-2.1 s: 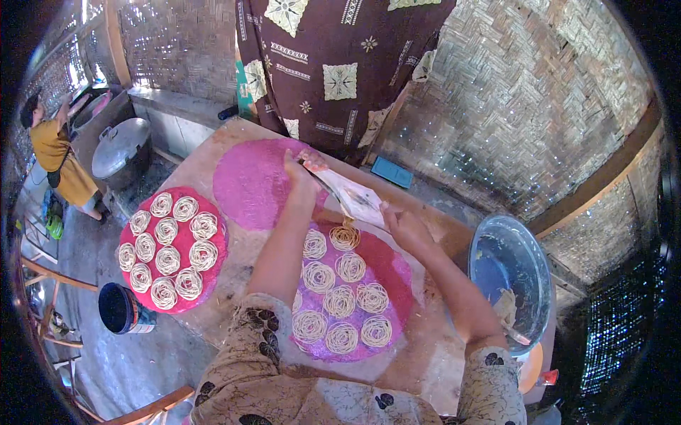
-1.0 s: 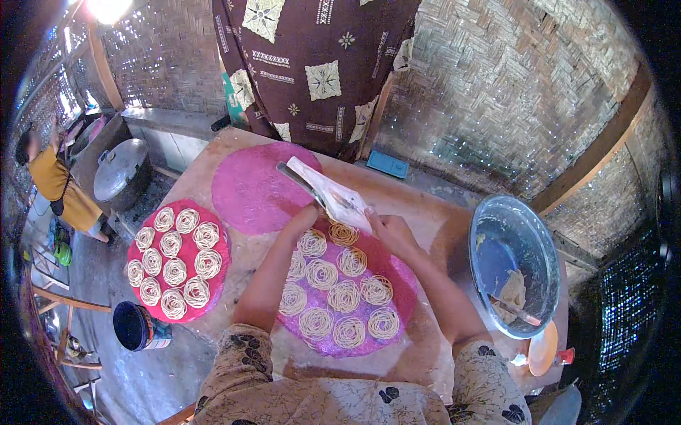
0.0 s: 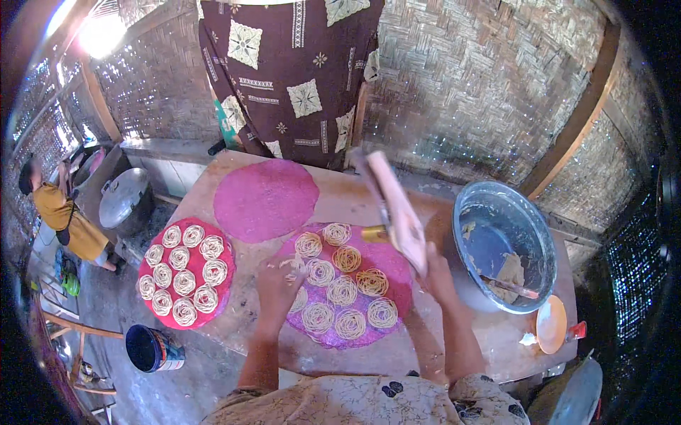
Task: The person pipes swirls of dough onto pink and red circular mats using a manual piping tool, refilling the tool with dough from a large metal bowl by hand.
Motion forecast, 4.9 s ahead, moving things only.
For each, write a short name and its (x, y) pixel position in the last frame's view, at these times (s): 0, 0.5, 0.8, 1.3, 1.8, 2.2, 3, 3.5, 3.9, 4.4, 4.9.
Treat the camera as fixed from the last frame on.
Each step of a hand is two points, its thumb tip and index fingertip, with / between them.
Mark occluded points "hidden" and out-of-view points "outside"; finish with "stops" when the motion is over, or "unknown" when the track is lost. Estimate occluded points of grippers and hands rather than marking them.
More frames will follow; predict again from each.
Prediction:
pale wooden press handle with plunger: (402, 216) (510, 271) (501, 266) (503, 269) (469, 264) (407, 357) (549, 282) (507, 218) (429, 302) (421, 339) (382, 337)
dark press handle with brass barrel: (383, 218) (491, 280) (483, 278) (485, 277) (453, 278) (373, 370) (463, 290) (473, 252) (390, 174) (445, 231) (370, 237)
pink mat with dough swirls: (343, 285) (343, 285) (344, 287) (343, 292) (312, 303) (339, 312) stops
wooden spatula: (511, 287) (511, 287) (511, 287) (511, 287) (511, 287) (511, 287) (511, 287) (511, 287) (505, 283) (495, 324) (482, 347)
left hand: (301, 274)/(296, 270) (326, 347)/(324, 340) (351, 349)/(349, 345) (346, 348)/(352, 338) (254, 327)/(243, 314) (415, 371)/(419, 356) (459, 329)/(464, 316) (494, 243)/(491, 213) (409, 186)/(414, 192) (448, 237)/(449, 257) (375, 237)/(384, 256)
right hand: (423, 254)/(423, 253) (500, 310)/(475, 329) (496, 304)/(470, 327) (504, 304)/(476, 321) (486, 299)/(460, 318) (451, 354)/(447, 353) (539, 284)/(557, 254) (550, 226)/(540, 223) (504, 282)/(503, 278) (495, 312)/(478, 306) (484, 344)/(473, 335)

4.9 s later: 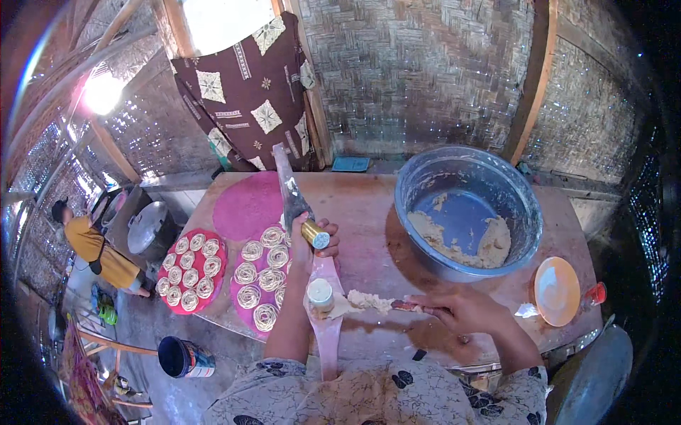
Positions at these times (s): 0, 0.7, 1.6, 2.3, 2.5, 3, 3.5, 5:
pale wooden press handle with plunger: (325, 303) (309, 223) (320, 266) (384, 281) (379, 278) (348, 158) (349, 172) (368, 166)
dark press handle with brass barrel: (299, 212) (254, 253) (251, 209) (389, 191) (384, 184) (409, 178) (418, 155) (436, 180)
wooden spatula: (396, 305) (347, 280) (467, 231) (435, 228) (449, 227) (522, 192) (520, 189) (497, 179)
left hand: (303, 212)/(316, 227) (239, 241)/(238, 222) (278, 208)/(285, 203) (402, 202)/(401, 206) (397, 195)/(397, 194) (425, 188)/(426, 159) (438, 175)/(441, 152) (445, 189)/(447, 152)
right hand: (433, 311)/(410, 299) (362, 297)/(354, 278) (490, 258)/(477, 239) (443, 237)/(432, 230) (455, 237)/(445, 231) (532, 201)/(520, 203) (531, 211)/(521, 185) (508, 197)/(493, 174)

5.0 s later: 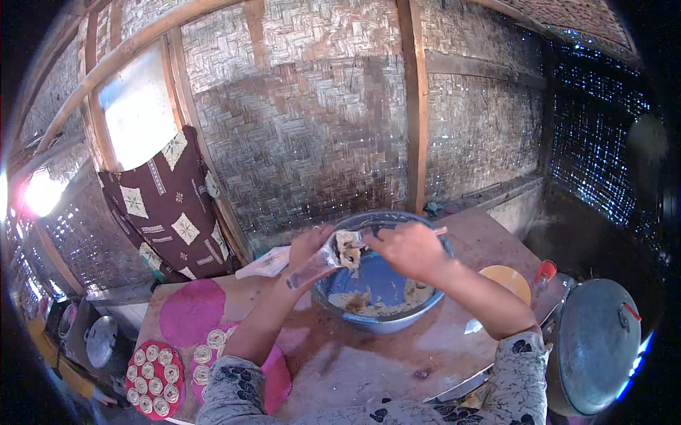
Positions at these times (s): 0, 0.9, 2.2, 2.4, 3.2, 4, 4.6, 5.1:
pale wooden press handle with plunger: (268, 262) (255, 271) (220, 358) (219, 359) (342, 327) (284, 366) (253, 350) (246, 361)
dark press handle with brass barrel: (330, 257) (304, 228) (145, 326) (140, 323) (241, 352) (275, 392) (257, 372) (251, 378)
wooden spatula: (370, 242) (351, 246) (403, 297) stops
left hand: (340, 262)/(333, 231) (317, 227)/(316, 219) (159, 329)/(158, 319) (158, 328)/(161, 322) (255, 355)/(242, 342) (300, 398)/(287, 378) (185, 353)/(199, 334) (181, 367)/(191, 356)
right hand: (394, 249)/(374, 235) (367, 259)/(358, 248) outside outside (343, 310)/(320, 318) (311, 374)/(303, 368) (278, 338)/(298, 367) (273, 350)/(296, 366)

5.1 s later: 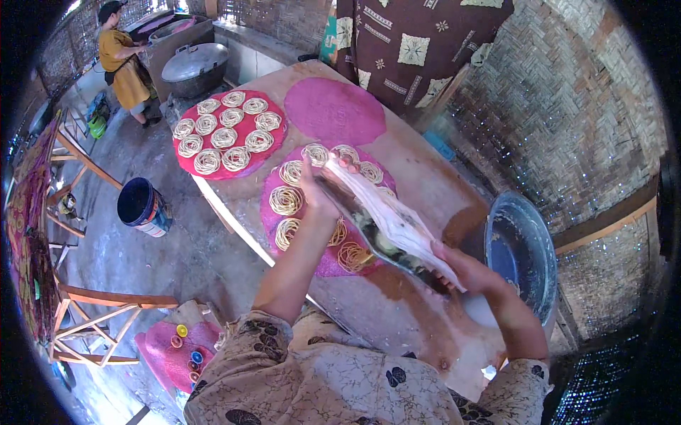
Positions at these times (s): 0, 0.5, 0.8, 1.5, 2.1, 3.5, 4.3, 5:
pale wooden press handle with plunger: (394, 221) (398, 224) (416, 222) (400, 221) (426, 214) (411, 206) (423, 197) (439, 251)
dark press handle with brass barrel: (377, 239) (377, 241) (397, 235) (374, 218) (399, 213) (396, 220) (404, 198) (423, 242)
left hand: (301, 150)/(332, 154) (312, 152)/(336, 158) (354, 154)/(382, 165) (364, 233)/(369, 229) (376, 198)/(360, 154) (384, 140)/(387, 142) (388, 195)/(390, 200) (355, 204)/(357, 198)
right hand: (435, 243)/(422, 271) (433, 252)/(424, 279) (439, 265)/(425, 284) (424, 272)/(413, 268) (443, 275)/(435, 257) (437, 242)/(426, 265) (439, 241)/(428, 250) (439, 291)/(427, 295)

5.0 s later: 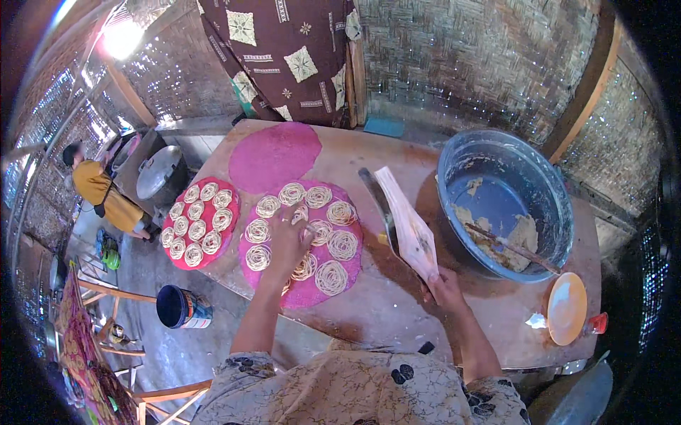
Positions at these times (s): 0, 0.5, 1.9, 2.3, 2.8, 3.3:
pale wooden press handle with plunger: (412, 234) (422, 246) stops
dark press handle with brass barrel: (390, 234) (402, 243) (398, 243) (400, 242) (404, 241) (403, 223)
left hand: (311, 233)/(310, 227) (333, 231)/(330, 223) (326, 230)/(329, 226) (334, 236)/(332, 228) (315, 209)/(312, 195) (252, 195)/(242, 187)
right hand: (429, 273)/(422, 280) (433, 286)/(422, 288) (433, 288)/(420, 285) (434, 287)/(421, 286) (438, 284)/(422, 286) (423, 294)/(428, 278)

